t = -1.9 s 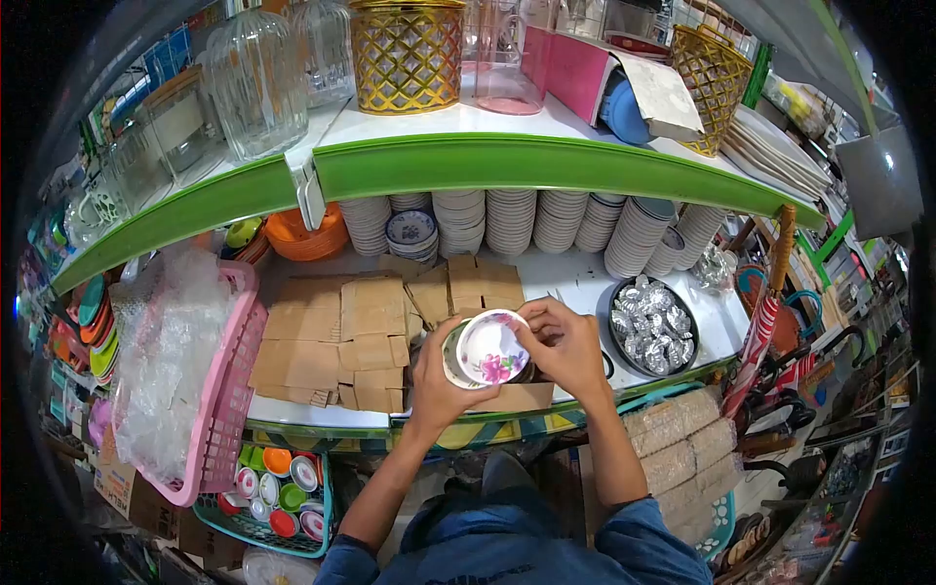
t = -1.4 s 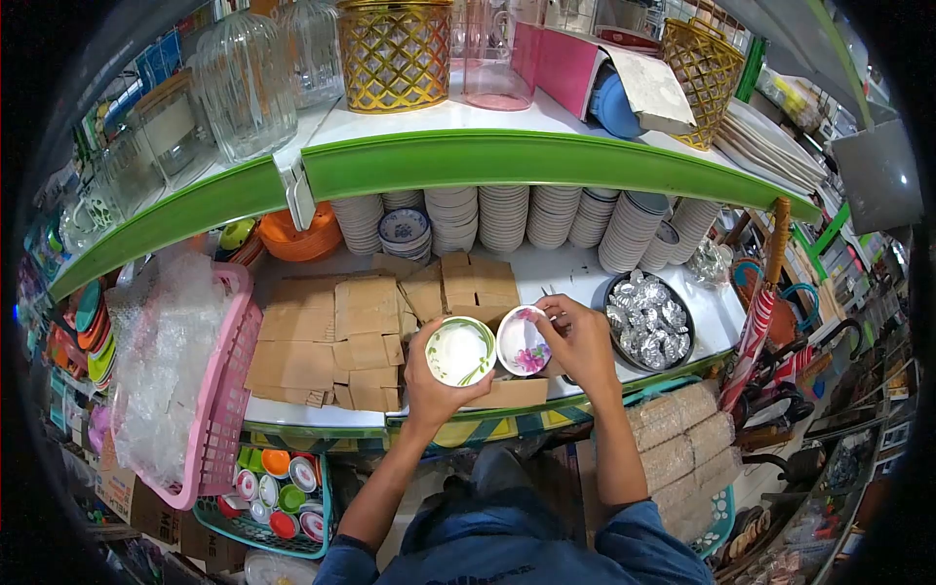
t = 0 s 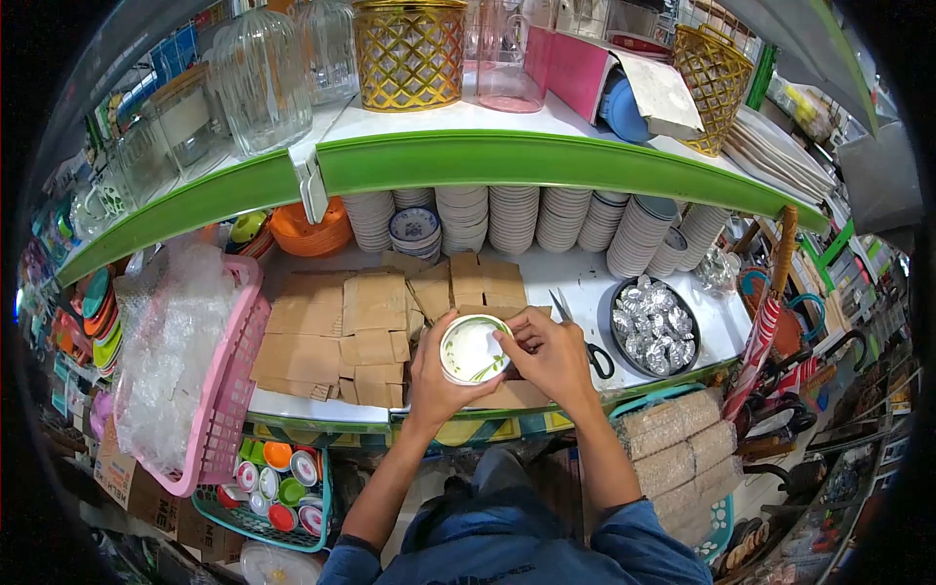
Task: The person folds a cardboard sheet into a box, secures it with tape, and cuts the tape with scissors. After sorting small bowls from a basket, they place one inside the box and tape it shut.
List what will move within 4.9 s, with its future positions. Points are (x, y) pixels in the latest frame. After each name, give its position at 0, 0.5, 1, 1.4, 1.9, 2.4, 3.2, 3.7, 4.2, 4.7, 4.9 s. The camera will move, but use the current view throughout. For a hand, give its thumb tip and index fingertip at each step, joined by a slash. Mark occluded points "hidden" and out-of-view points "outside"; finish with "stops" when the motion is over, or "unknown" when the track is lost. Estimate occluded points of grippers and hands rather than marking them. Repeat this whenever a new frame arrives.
white bowl with green leaves: (475, 350) (535, 323) (513, 352) (513, 357) (514, 364) (514, 371) hidden hidden hidden hidden hidden
white bowl with pink flowers: hidden (470, 352) (470, 352) (471, 353) (475, 351) (532, 333) (507, 366) (507, 366) hidden hidden hidden
white bowl with green leaves: hidden hidden hidden hidden hidden (467, 354) (470, 353) (504, 331) (504, 356) stops
right hand: (499, 337)/(509, 327) (554, 307)/(561, 303) (521, 348)/(526, 336) (500, 346)/(508, 329) (501, 336)/(509, 325) (551, 316)/(557, 311) (512, 335)/(517, 325) (526, 316)/(530, 307) (522, 340)/(525, 330) stops

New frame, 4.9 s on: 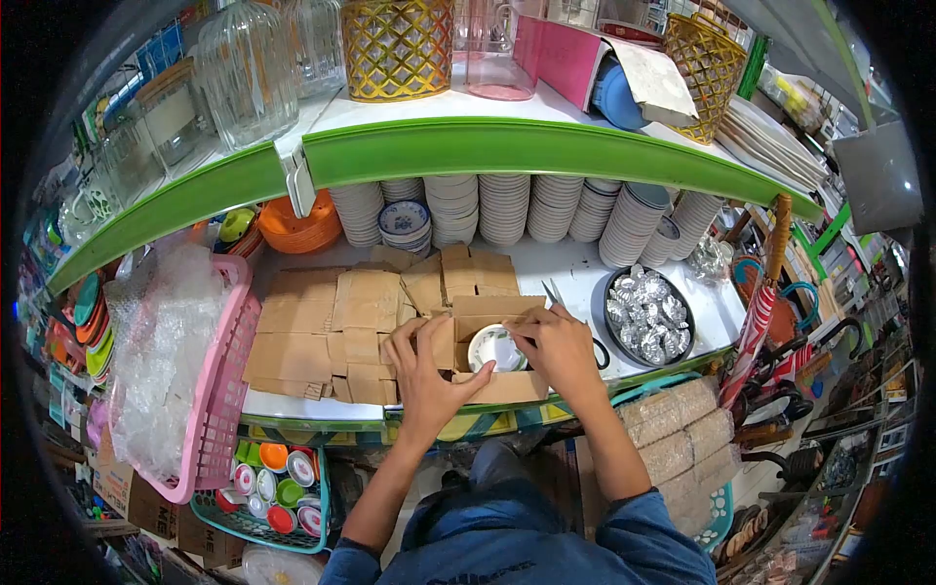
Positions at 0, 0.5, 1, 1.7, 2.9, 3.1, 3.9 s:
roll of clear tape: hidden (421, 355) (421, 355) (421, 355) (438, 352) (430, 353) (477, 324)
left hand: (486, 366)/(446, 321) (495, 390)/(464, 323) (484, 371)/(459, 323) (522, 392)/(486, 343) (469, 395)/(451, 334) (447, 391)/(435, 355) (483, 323)/(478, 314)
right hand: (517, 335)/(514, 323) (583, 309)/(559, 289) (532, 350)/(532, 281) (541, 357)/(523, 333) (510, 391)/(498, 371) (511, 391)/(497, 370) (515, 389)/(498, 378)

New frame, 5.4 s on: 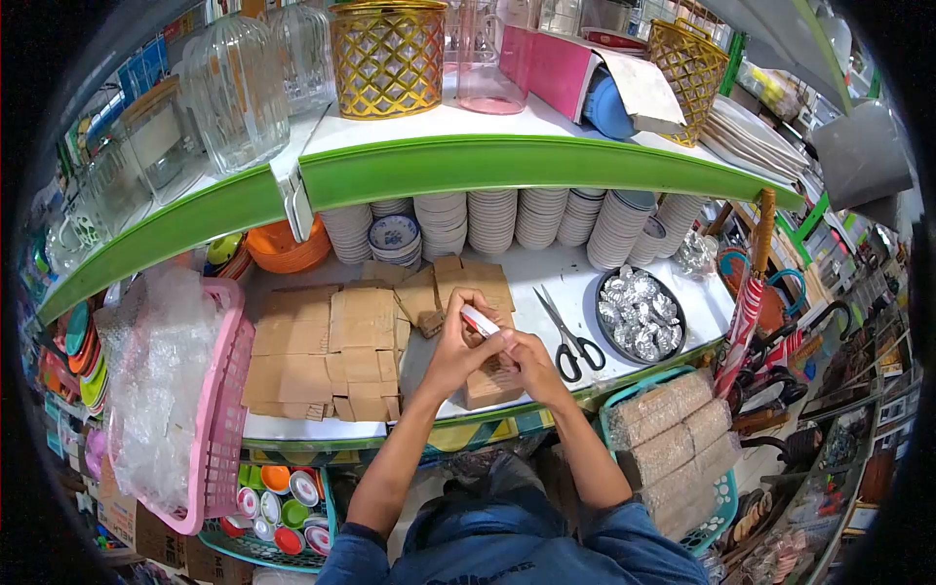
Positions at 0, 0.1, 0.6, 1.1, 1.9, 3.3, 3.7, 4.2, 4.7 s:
left hand: (507, 334)/(486, 305) (507, 328)/(486, 300) (507, 336)/(495, 309) (512, 328)/(504, 300) (508, 335)/(495, 298) stops
right hand: (504, 342)/(491, 354) (507, 344)/(491, 353) (511, 352)/(521, 372) (513, 353)/(511, 367) (510, 362)/(507, 365) (504, 366)/(494, 365) (504, 363)/(502, 370) (503, 360)/(499, 364) (516, 359)/(501, 364)

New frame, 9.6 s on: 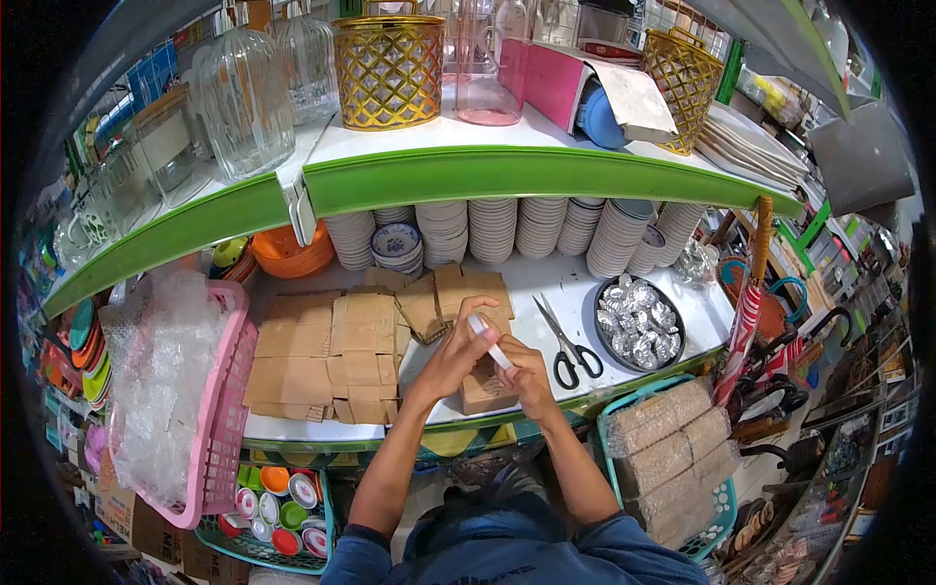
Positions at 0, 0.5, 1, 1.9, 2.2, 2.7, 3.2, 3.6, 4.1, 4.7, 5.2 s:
roll of clear tape: (490, 342) (493, 342) (488, 337) (494, 337) (498, 337) (502, 338) (523, 340) (507, 353) (499, 344) stops
left hand: (503, 337)/(488, 303) (505, 340)/(495, 300) (512, 349)/(499, 307) (510, 334)/(492, 317) (515, 337)/(492, 318) (513, 335)/(494, 322) (514, 327)/(504, 324) (501, 330)/(524, 328) (507, 332)/(516, 310) (495, 324)/(497, 314) (492, 323)/(493, 321)
right hand: (507, 370)/(506, 376) (513, 369)/(503, 376) (514, 366)/(505, 379) (506, 367)/(508, 372) (509, 362)/(509, 377) (515, 358)/(513, 380) (531, 359)/(529, 343) (516, 376)/(530, 367) (514, 366)/(505, 377) (506, 371)/(491, 376) (508, 375)/(486, 378)

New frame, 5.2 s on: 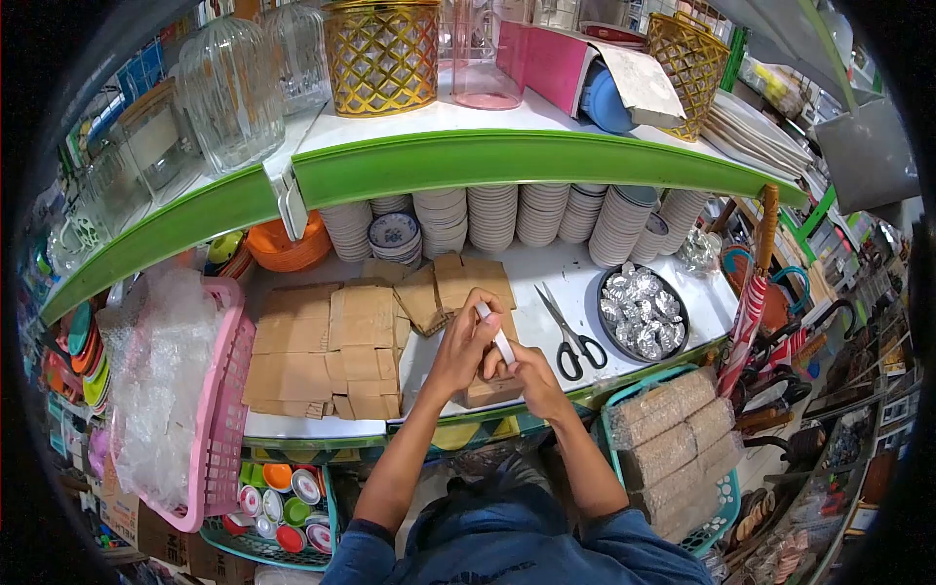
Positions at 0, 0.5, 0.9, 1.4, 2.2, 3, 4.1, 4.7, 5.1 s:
roll of clear tape: (494, 333) (496, 334) (497, 335) (496, 334) (503, 330) (506, 332) (470, 346) stops
left hand: (494, 315)/(495, 313) (492, 314)/(491, 318) (491, 313)/(491, 318) (488, 308)/(491, 315) (507, 308)/(493, 314) (514, 308)/(493, 317) (422, 309)/(452, 308) (472, 382)/(448, 375) (480, 372)/(455, 349)
right hand: (511, 369)/(489, 371) (514, 365)/(488, 371) (513, 366)/(486, 373) (518, 367)/(485, 362) (538, 362)/(538, 354) (539, 359)/(544, 353) (507, 351)/(505, 348) stops

